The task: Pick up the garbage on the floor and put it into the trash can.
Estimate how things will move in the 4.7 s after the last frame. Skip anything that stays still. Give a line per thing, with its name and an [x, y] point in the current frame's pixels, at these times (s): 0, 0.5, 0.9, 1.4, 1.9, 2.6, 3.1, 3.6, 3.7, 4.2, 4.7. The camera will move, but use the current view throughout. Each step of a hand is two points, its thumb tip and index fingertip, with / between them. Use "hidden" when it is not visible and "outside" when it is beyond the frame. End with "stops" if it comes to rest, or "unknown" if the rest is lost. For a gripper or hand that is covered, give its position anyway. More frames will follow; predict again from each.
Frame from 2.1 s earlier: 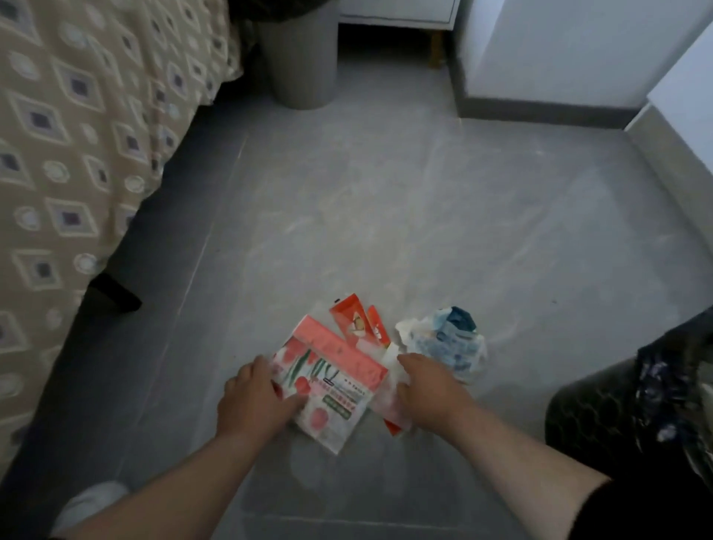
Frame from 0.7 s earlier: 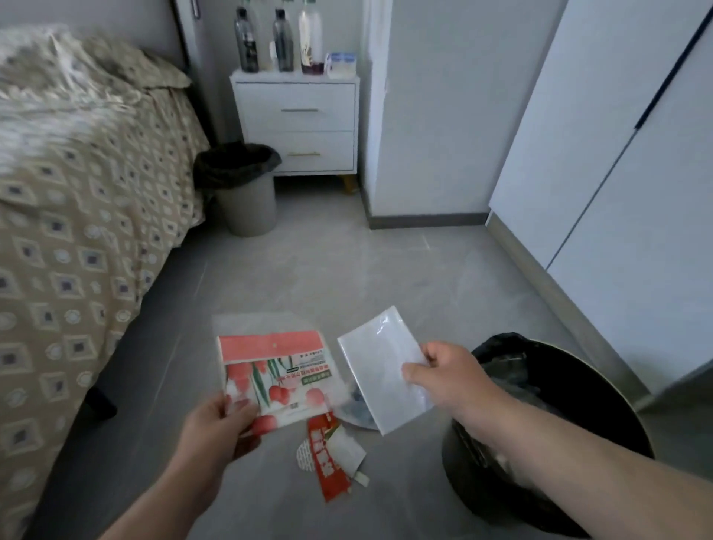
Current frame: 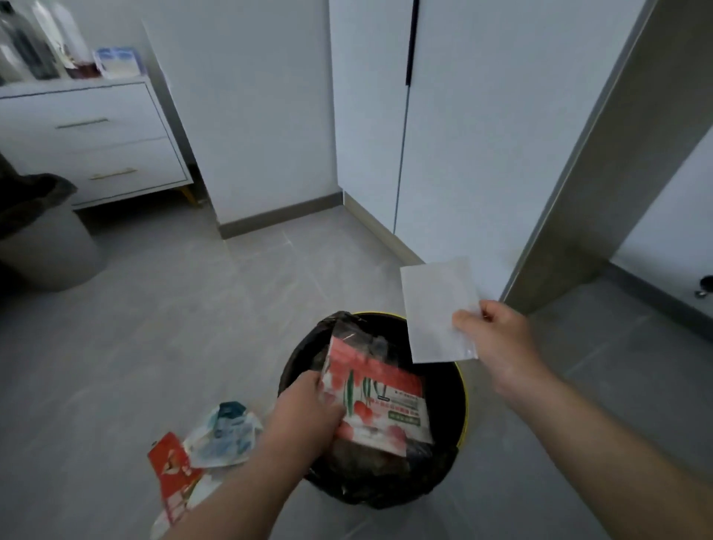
pink tulip-print plastic package: [377, 395] [351, 417] stops
flat translucent white packet: [441, 311] [354, 389] [348, 399] [343, 394] stops
long red snack wrapper: [178, 481] [178, 481] [178, 481] [178, 481] [178, 481] [175, 504] [108, 533] [224, 416] [274, 397] [374, 384] [355, 391]
white paper with green packet: [204, 492] [204, 492] [204, 492] [204, 492] [198, 499] [200, 518] [172, 481] [314, 355] [370, 342] [430, 338] [359, 404]
left hand: [343, 397]/[335, 388] [344, 455]/[289, 368] [348, 458]/[291, 366] [148, 531]/[127, 507] [179, 510]/[150, 520] [174, 522]/[160, 519] outside/[90, 527] [217, 429]/[211, 413] [270, 405]/[261, 391] [355, 395]/[340, 382] [310, 465]/[287, 397]
right hand: [454, 319]/[451, 321] [350, 449]/[358, 426] [331, 466]/[341, 430] [205, 423]/[209, 430] [203, 501]/[224, 476] [200, 522]/[204, 507] [162, 489]/[157, 477] [300, 350]/[298, 354] [359, 334]/[358, 335] [427, 336]/[420, 332] [326, 453]/[347, 411]

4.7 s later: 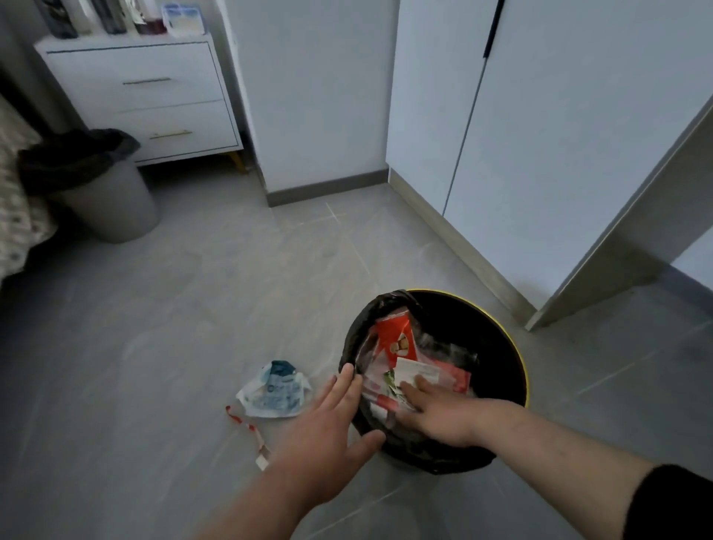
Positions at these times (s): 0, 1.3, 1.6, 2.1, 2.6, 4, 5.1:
white paper with green packet: [414, 375] [445, 372] stops
blue and white plastic wrapper: [275, 390] [277, 416] [281, 443] [312, 315] [473, 323] [398, 369] [402, 368]
thin red and white wrapper strip: [252, 434] [249, 466] [256, 505] [225, 464] [385, 352] hidden hidden
crumpled white tissue: [218, 398] [218, 398] [218, 398] [218, 398] [218, 398] [218, 398] [239, 467]
left hand: [383, 422]/[359, 358] [255, 469]/[261, 461] [249, 502]/[256, 497] [225, 464]/[215, 486] [390, 363]/[400, 374] [342, 445]/[323, 369] [153, 538]/[145, 506]
right hand: [388, 415]/[401, 381] [276, 401]/[281, 388] [296, 433]/[295, 433] [323, 307]/[327, 309] [495, 323]/[486, 315] [387, 337]/[415, 368] [242, 454]/[242, 450]

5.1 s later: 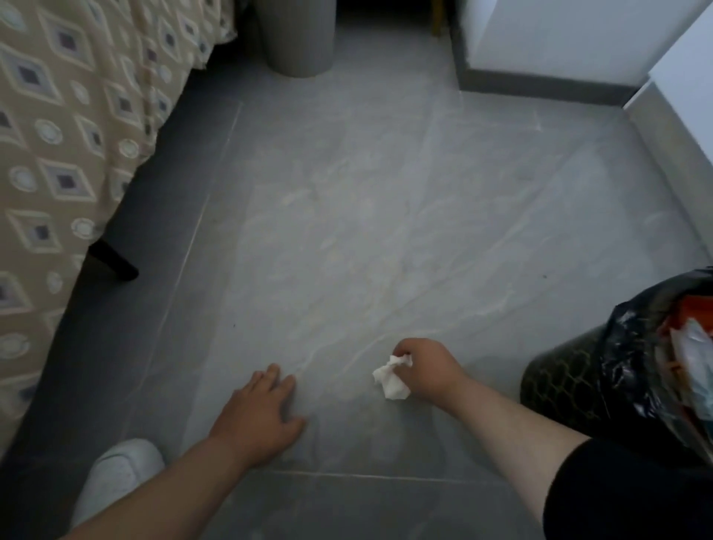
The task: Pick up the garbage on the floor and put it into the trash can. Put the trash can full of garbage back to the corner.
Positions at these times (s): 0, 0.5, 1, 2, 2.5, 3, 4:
crumpled white tissue: [392, 377] [712, 314] outside [689, 476] stops
black trash can with yellow rim: [635, 373] [635, 373] [635, 373] [635, 373] [635, 373] [658, 414] hidden
left hand: [315, 412]/[294, 367] [567, 410]/[537, 348] outside outside [660, 306]/[622, 278] [656, 338]/[643, 341] unknown
right hand: [399, 366]/[395, 360] outside outside outside outside outside unknown

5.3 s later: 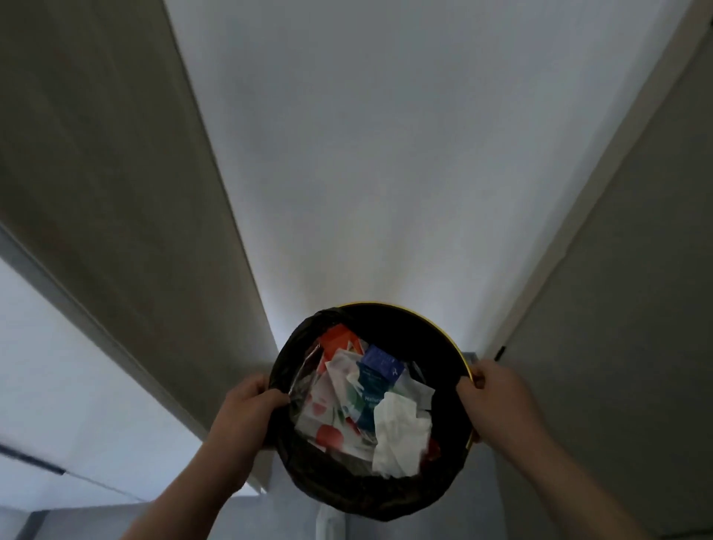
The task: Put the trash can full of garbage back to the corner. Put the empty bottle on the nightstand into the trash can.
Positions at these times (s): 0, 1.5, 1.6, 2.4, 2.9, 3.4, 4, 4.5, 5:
black trash can with yellow rim: [372, 410] [331, 371] [326, 372] [312, 380] [312, 378] [312, 378] [312, 378] [312, 378] hidden
left hand: [285, 402]/[294, 400] [301, 379]/[300, 380] [297, 381]/[298, 381] [284, 391]/[285, 391] [290, 358]/[291, 368] [277, 282]/[285, 279] [254, 211]/[245, 221] [133, 408]/[115, 408] unknown
right hand: [463, 380]/[467, 396] [361, 360]/[362, 363] [355, 361]/[356, 364] [341, 372]/[342, 374] [333, 352]/[338, 350] [320, 274]/[322, 274] [311, 208]/[304, 204] [212, 302]/[197, 302] outside

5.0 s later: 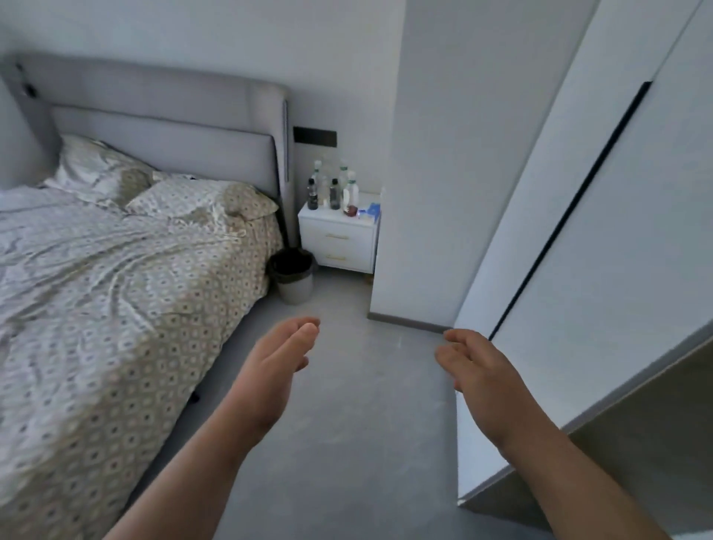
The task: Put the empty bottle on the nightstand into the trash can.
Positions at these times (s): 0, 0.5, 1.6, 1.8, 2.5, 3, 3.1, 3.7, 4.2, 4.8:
dark PHILO bottle with black cap: [312, 195] [312, 195] [312, 195] [312, 195] [312, 195] [312, 195] [312, 195] [313, 195] [306, 181] [273, 184]
white-capped bottle with leftover tea: [351, 195] [351, 195] [351, 195] [351, 195] [351, 195] [351, 195] [351, 195] [350, 193] [345, 172] [299, 172]
left hand: [313, 332]/[326, 324] [308, 216]/[318, 218] [252, 110]/[261, 119] [267, 113]/[272, 119] [298, 116]/[300, 124] [309, 163]/[305, 163] [312, 167]/[306, 165] [313, 180]/[312, 178] [303, 163]/[303, 159] [271, 164]/[272, 158]
right hand: [437, 342]/[436, 328] [384, 229]/[385, 226] [304, 123]/[310, 126] [310, 123]/[316, 127] [335, 130]/[337, 131] [342, 169]/[351, 169] [343, 172]/[351, 170] [348, 177]/[350, 174] [341, 155]/[343, 152] [296, 156]/[295, 151]

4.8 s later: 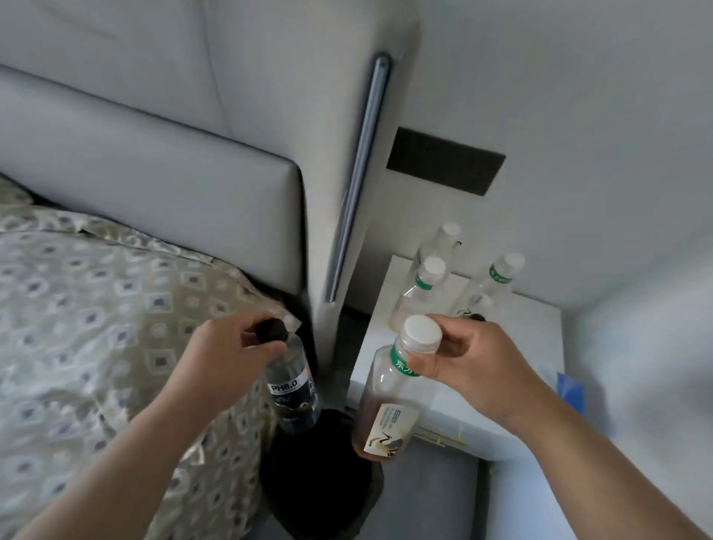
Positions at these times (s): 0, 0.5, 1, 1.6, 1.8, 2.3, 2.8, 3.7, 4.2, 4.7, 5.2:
dark PHILO bottle with black cap: [290, 381] [301, 454] hidden hidden hidden hidden hidden hidden hidden hidden hidden
white-capped bottle with leftover tea: [396, 392] [331, 449] [328, 442] stops
empty clear bottle with green neck band: [417, 296] [417, 296] [417, 296] [417, 296] [417, 296] [417, 296] [420, 294] [290, 447] [313, 454] [312, 474] [307, 481]
small clear vial with white cap: [431, 377] [431, 377] [431, 377] [431, 377] [431, 377] [431, 377] [436, 376] [327, 431] [333, 458] [342, 463] [328, 484]
left hand: [284, 348]/[290, 335] [297, 435]/[296, 428] [300, 442]/[301, 437] [302, 455]/[303, 453] [319, 457]/[320, 462] [403, 352]/[387, 330] [451, 285]/[437, 264] [287, 411]/[288, 405] [313, 448]/[306, 436] [308, 472]/[304, 454] [301, 508]/[267, 453]
right hand: [403, 367]/[402, 334] [321, 440]/[321, 418] [321, 443]/[321, 435] [325, 441]/[327, 430] [334, 436]/[332, 426] [437, 380]/[455, 374] [429, 374]/[431, 367] [321, 427]/[320, 411] [327, 457]/[326, 451] [337, 455]/[341, 456] [327, 456]/[336, 442]

